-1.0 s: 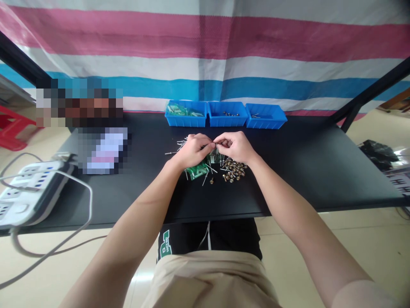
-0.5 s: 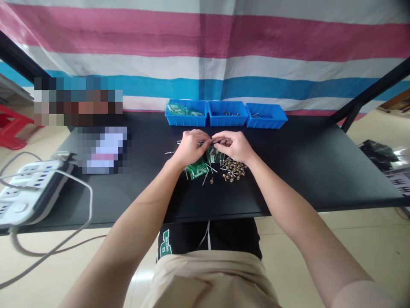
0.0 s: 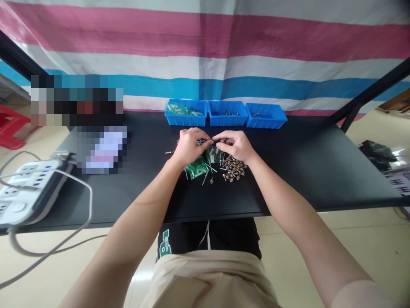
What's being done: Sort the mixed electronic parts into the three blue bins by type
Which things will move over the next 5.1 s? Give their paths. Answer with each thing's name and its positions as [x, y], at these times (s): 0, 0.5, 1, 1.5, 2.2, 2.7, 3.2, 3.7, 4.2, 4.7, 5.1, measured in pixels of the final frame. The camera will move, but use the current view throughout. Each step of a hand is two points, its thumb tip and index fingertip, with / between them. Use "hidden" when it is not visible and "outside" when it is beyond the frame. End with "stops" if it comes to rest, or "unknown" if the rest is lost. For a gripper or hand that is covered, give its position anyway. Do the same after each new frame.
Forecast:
thin silver-white pin: hidden hidden hidden hidden hidden [217, 157] [213, 145] [216, 140] stops
right hand: [216, 145]/[212, 141] [234, 129]/[233, 113] [229, 133]/[235, 113] [220, 144]/[219, 136] [218, 164]/[220, 153] [219, 160]/[224, 162] [218, 148]/[220, 152] [219, 138]/[222, 140] [217, 139]/[221, 143] [219, 141]/[221, 143] [219, 142]/[219, 143]

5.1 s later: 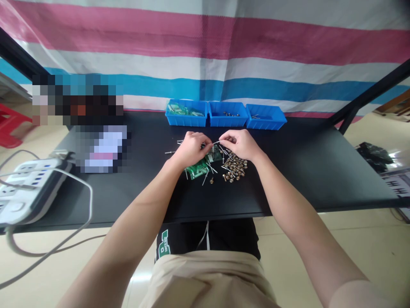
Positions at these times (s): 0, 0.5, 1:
thin silver-white pin: [216, 143] [235, 119] [261, 116]
left hand: [212, 144]/[211, 146] [209, 142]/[208, 137] [209, 146]/[208, 142]
right hand: [220, 142]/[219, 143] [241, 122]/[241, 124] [265, 120]/[265, 122]

